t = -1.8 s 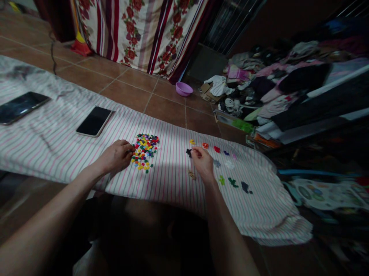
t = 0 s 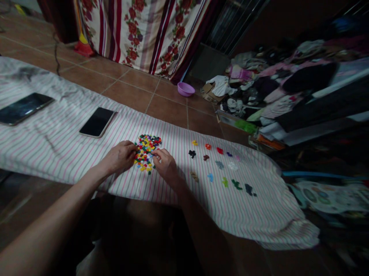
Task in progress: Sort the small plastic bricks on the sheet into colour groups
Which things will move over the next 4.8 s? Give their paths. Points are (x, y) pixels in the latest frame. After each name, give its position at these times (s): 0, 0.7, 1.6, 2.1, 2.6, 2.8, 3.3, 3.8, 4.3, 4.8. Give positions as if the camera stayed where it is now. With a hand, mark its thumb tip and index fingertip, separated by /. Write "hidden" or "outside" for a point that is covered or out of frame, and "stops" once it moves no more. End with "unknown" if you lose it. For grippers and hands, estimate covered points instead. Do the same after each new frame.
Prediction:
small pink brick: hidden (159, 151) (235, 157) hidden hidden hidden hidden hidden hidden hidden
right hand: (155, 157)/(151, 155) (159, 156)/(156, 155) (236, 160)/(234, 158) (236, 160)/(234, 157) unknown

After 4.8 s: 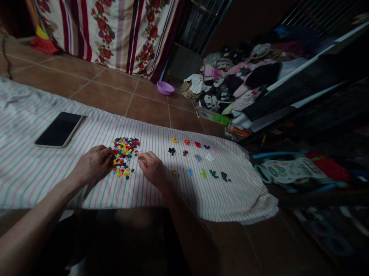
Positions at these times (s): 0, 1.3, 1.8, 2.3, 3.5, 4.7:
small dark grey brick: (138, 157) (217, 173) (216, 172) hidden hidden hidden
left hand: (111, 156)/(114, 156) (111, 155)/(111, 156) (110, 154)/(111, 155) (111, 156)/(114, 156) (112, 165)/(117, 156) (110, 154)/(116, 148)
right hand: (142, 159)/(137, 158) (219, 177)/(216, 174) (219, 175)/(216, 173) (203, 162)/(201, 159) (126, 164)/(120, 158) (135, 156)/(124, 149)

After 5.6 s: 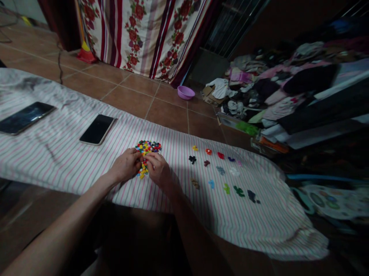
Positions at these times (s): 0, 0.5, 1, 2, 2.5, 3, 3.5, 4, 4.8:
pile of mixed-colour plastic bricks: (147, 154) (147, 153) (146, 153) (148, 156) (143, 161) (144, 166) (145, 168) (145, 162) (148, 158)
left hand: (140, 161)/(141, 162) (137, 156)/(139, 157) (137, 151)/(138, 153) (147, 165)/(145, 150) (145, 164)/(141, 148) (146, 146)/(150, 140) (152, 150)/(155, 154) (141, 170)/(143, 150) (142, 161)/(148, 151)
right hand: (150, 162)/(142, 158) (141, 166)/(141, 161) (143, 163)/(140, 163) (160, 144)/(158, 140) (145, 151)/(141, 148) (145, 165)/(145, 153) (138, 170)/(142, 157) (146, 168)/(151, 153) (154, 161)/(152, 154)

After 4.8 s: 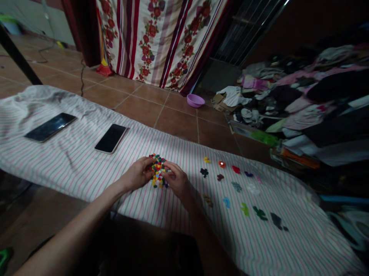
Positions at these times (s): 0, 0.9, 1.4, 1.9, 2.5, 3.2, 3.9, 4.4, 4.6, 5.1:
small tan brick: hidden hidden hidden hidden hidden hidden (176, 173) (201, 184) (206, 188) (205, 190)
left hand: (152, 172)/(158, 162) (155, 173)/(157, 160) (151, 166)/(156, 158) (147, 180)/(152, 165) (150, 169)/(154, 165) (151, 174)/(154, 170) stops
right hand: (163, 173)/(162, 165) (162, 170)/(158, 160) (168, 167)/(163, 161) (167, 178)/(166, 169) (170, 171)/(164, 168) (163, 175)/(160, 176) (180, 176)/(176, 179) (204, 188)/(201, 187) (212, 193)/(205, 190) (211, 195)/(205, 193)

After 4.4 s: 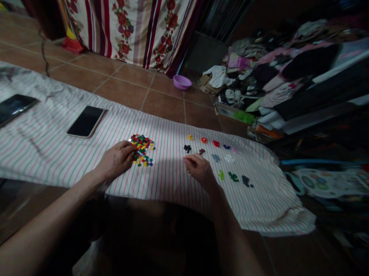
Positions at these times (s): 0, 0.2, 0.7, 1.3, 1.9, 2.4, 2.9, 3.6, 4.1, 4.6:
small pale pink brick: hidden hidden hidden hidden hidden hidden hidden (153, 166) (157, 168) (205, 153)
left hand: (133, 153)/(137, 150) (133, 152)/(137, 150) (134, 151)/(137, 149) (133, 151)/(137, 149) (134, 152)/(138, 150) (136, 155)/(141, 151) (120, 205)/(127, 194) (130, 179)/(117, 161) (133, 166)/(132, 157) (130, 163)/(131, 155)
right hand: (186, 160)/(183, 161) (193, 164)/(188, 163) (192, 166)/(187, 165) (182, 162)/(178, 160) (151, 166)/(149, 163) (148, 167)/(147, 168) (149, 166)/(144, 164) (157, 171)/(151, 167) (158, 170)/(157, 165) (208, 156)/(204, 153)

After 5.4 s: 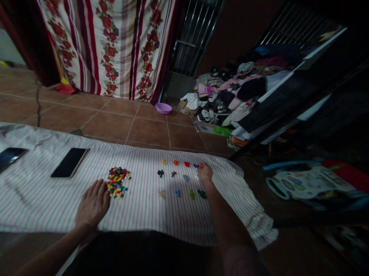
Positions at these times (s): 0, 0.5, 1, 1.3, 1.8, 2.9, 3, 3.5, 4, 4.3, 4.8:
small pale brick: hidden hidden hidden hidden hidden hidden hidden hidden (133, 191) (141, 193) (160, 193)
right hand: (201, 168)/(198, 164) (201, 168)/(199, 164) (156, 204)/(152, 199) (130, 210)/(125, 207) (127, 201)/(125, 190) (131, 198)/(130, 196) (134, 195)/(133, 195) (130, 193)/(126, 191) (134, 196)/(132, 192) (144, 198)/(140, 194) (164, 196)/(160, 193)

